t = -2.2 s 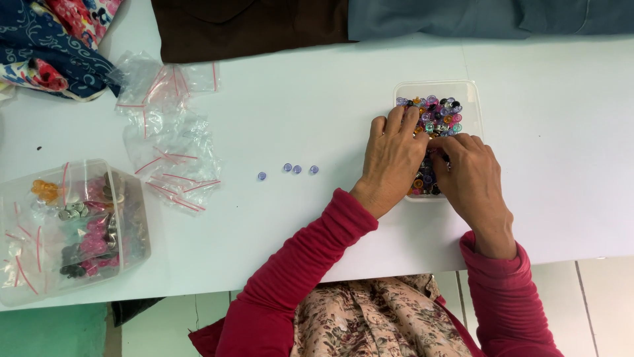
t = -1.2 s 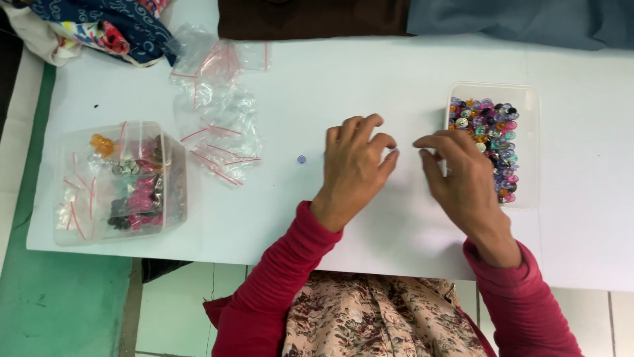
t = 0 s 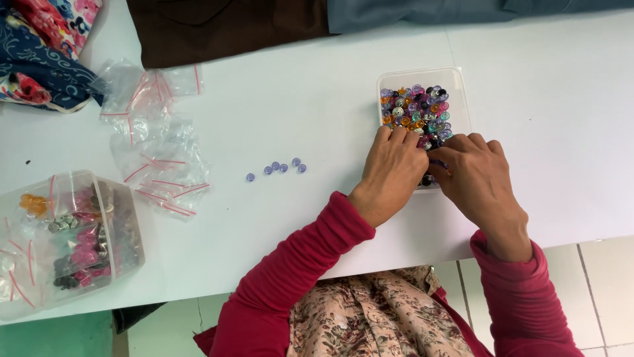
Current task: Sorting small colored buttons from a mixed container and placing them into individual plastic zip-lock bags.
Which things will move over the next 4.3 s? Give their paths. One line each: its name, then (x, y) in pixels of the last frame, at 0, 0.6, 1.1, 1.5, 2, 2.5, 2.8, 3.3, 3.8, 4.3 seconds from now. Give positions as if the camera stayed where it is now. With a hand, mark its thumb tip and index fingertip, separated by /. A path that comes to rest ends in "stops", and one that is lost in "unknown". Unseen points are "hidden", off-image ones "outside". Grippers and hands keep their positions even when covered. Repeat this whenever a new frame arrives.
translucent purple button: hidden hidden hidden hidden hidden hidden hidden hidden (332, 168) (275, 171)
translucent purple button: hidden hidden hidden hidden hidden hidden hidden (453, 148) (350, 161) (286, 161)
left hand: (403, 165)/(409, 174) (375, 149)/(382, 163) (283, 169)/(277, 163) (359, 164)/(356, 156) (421, 163)/(424, 172) (421, 160)/(418, 170) (429, 163)/(421, 169) (430, 160)/(428, 159) (332, 176)/(326, 165) (279, 176)/(274, 164)
right hand: (439, 163)/(430, 160) (414, 155)/(403, 144) (298, 163)/(296, 158) (394, 156)/(393, 146) (453, 161)/(441, 166) (449, 159)/(441, 159) (446, 155)/(442, 152) (462, 156)/(456, 150) (359, 161)/(355, 154) (294, 158)/(290, 155)

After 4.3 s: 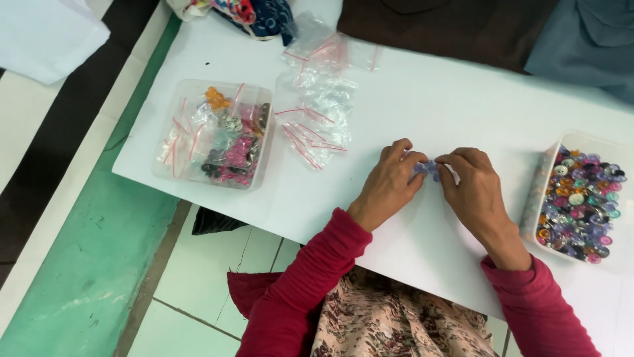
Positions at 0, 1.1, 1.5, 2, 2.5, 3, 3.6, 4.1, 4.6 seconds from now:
small clear zip-lock bag with red seal: hidden (302, 141) (359, 154) (462, 137) (470, 146) (441, 159) (400, 132) (400, 142) (399, 139)
left hand: (421, 174)/(423, 161) (301, 156)/(303, 149) (360, 160)/(357, 143) (456, 139)/(451, 139) (464, 159)/(464, 141) (455, 183)/(461, 141) (413, 156)/(413, 116) (411, 171)/(415, 132) (411, 165)/(415, 125)
right hand: (443, 165)/(441, 161) (320, 124)/(322, 122) (385, 158)/(379, 155) (481, 152)/(487, 136) (458, 164)/(463, 162) (453, 176)/(448, 171) (407, 169)/(407, 165) (436, 153)/(431, 141) (419, 164)/(416, 152)

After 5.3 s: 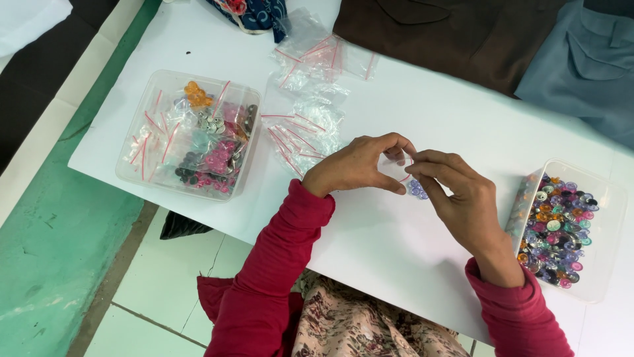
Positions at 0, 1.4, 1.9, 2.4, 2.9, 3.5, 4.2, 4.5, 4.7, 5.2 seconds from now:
small clear zip-lock bag with red seal: (393, 165) (396, 170) (395, 168) (397, 172) (399, 152) (410, 156) (427, 152) (427, 155) (423, 151) (423, 146)
left hand: (405, 197)/(413, 155) (405, 199)/(412, 157) (401, 195)/(413, 152) (407, 201)/(420, 159) (413, 180)/(415, 132) (430, 177)/(422, 135) (415, 165)/(408, 157) (409, 156)/(406, 154) (409, 161)/(405, 152) (408, 148)/(407, 154)
right hand: (415, 175)/(408, 170) (432, 177)/(429, 163) (413, 190)/(412, 183) (421, 186)/(417, 169) (422, 190)/(420, 181) (449, 157)/(454, 144) (429, 154)/(424, 145) (416, 155)/(417, 158) (413, 154)/(411, 158) (417, 154)/(415, 153)

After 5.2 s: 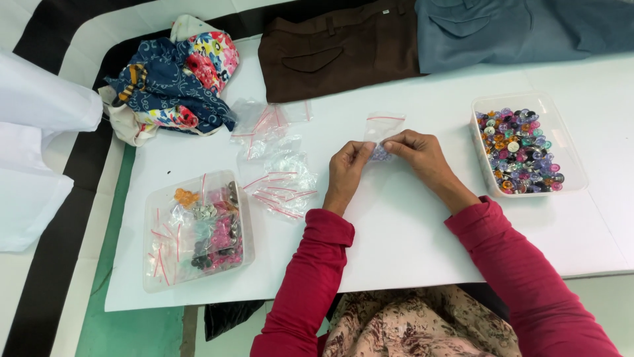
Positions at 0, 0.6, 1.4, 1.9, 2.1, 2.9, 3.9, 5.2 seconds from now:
small clear zip-lock bag with red seal: (382, 137) (380, 137) (374, 138) (374, 143) (376, 145) (396, 160) stops
left hand: (372, 144)/(375, 150) (378, 153)/(372, 151) (368, 148)/(369, 153) (380, 152)/(373, 156) (383, 153)/(375, 155) (401, 171)/(393, 173) (392, 166)/(388, 165) (395, 157)/(391, 165)
right hand: (382, 144)/(381, 146) (375, 148)/(376, 149) (373, 150)/(374, 152) (380, 145)/(379, 150) (380, 148)/(379, 152) (406, 148)/(405, 152) (394, 160)/(396, 160) (405, 153)/(404, 162)

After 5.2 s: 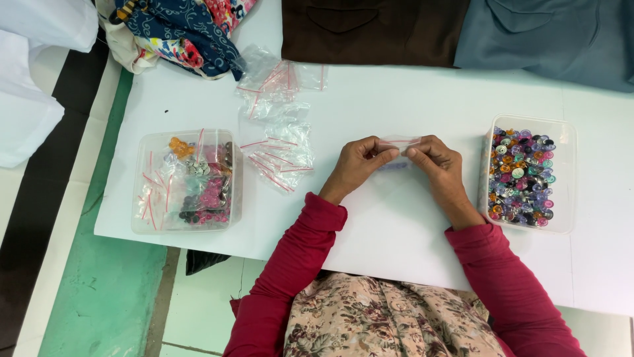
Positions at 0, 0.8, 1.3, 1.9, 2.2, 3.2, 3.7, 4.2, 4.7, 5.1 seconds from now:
left hand: (398, 153)/(392, 158) (400, 161)/(398, 159) (395, 155)/(393, 157) (396, 158)/(392, 151) (393, 159)/(390, 160) (392, 153)/(389, 154) (404, 164)/(402, 150) (399, 159)/(398, 156) (393, 151)/(394, 151) (381, 141)/(382, 141)
right hand: (410, 149)/(406, 157) (407, 157)/(405, 156) (396, 164)/(397, 154) (381, 168)/(383, 169) (402, 149)/(398, 159) (410, 148)/(409, 149) (407, 152)/(406, 152) (391, 169)/(393, 163) (378, 168)/(380, 167) (378, 169)/(379, 173)

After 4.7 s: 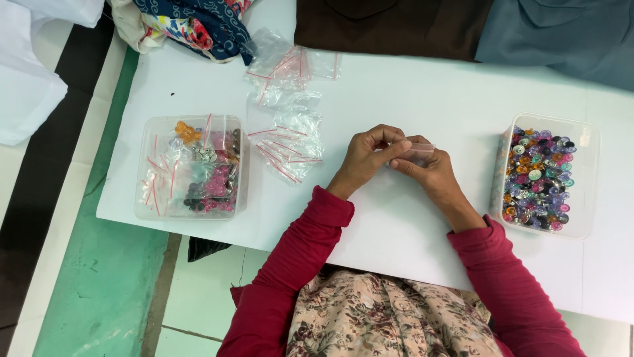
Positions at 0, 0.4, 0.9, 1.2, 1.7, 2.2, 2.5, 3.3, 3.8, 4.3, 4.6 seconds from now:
small clear zip-lock bag with red seal: (409, 157) (403, 154) (390, 153) (396, 151) (309, 175) (176, 174) (186, 166) stops
left hand: (406, 146)/(407, 146) (395, 135)/(395, 135) (387, 126)/(385, 126) (387, 130)/(385, 126) (271, 176)/(267, 173) (140, 180)/(113, 170) (194, 174)/(159, 161) (523, 170)/(536, 155) (509, 163)/(502, 165) (522, 163)/(510, 172) (520, 168)/(511, 173)
right hand: (389, 162)/(391, 161) (389, 164)/(390, 168) (394, 157)/(397, 176) (403, 151)/(397, 165) (329, 179)/(320, 163) (195, 149)/(181, 130) (212, 165)/(198, 146) (592, 173)/(586, 147) (546, 181)/(530, 164) (581, 196)/(570, 171) (576, 193)/(566, 166)

